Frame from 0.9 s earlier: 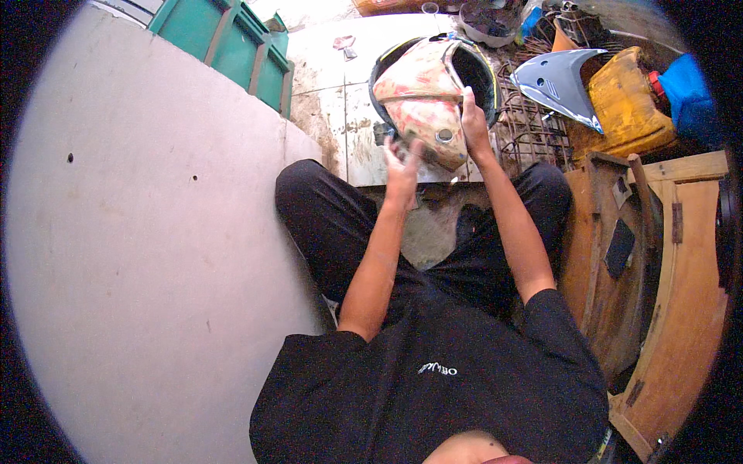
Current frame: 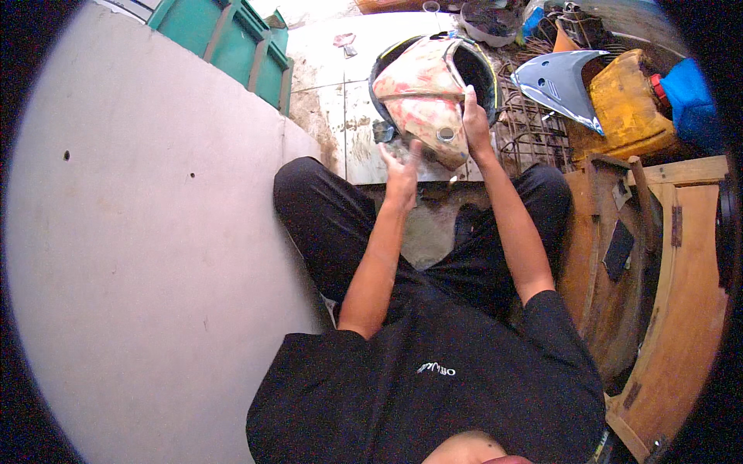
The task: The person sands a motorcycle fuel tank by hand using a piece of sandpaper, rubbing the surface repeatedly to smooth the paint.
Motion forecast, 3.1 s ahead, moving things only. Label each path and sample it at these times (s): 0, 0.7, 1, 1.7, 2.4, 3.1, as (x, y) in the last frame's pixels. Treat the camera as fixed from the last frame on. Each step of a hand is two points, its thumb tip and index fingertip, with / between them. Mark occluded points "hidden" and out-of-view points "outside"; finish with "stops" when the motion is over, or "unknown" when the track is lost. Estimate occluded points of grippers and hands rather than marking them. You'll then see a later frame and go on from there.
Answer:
small piece of sandpaper: (412, 145) (421, 150) (411, 145) (403, 133) (394, 112) (385, 95)
left hand: (422, 145)/(385, 146) (419, 141)/(380, 140) (416, 142)/(378, 141) (422, 137)/(384, 131) (404, 113)/(388, 114) (396, 96)/(396, 102)

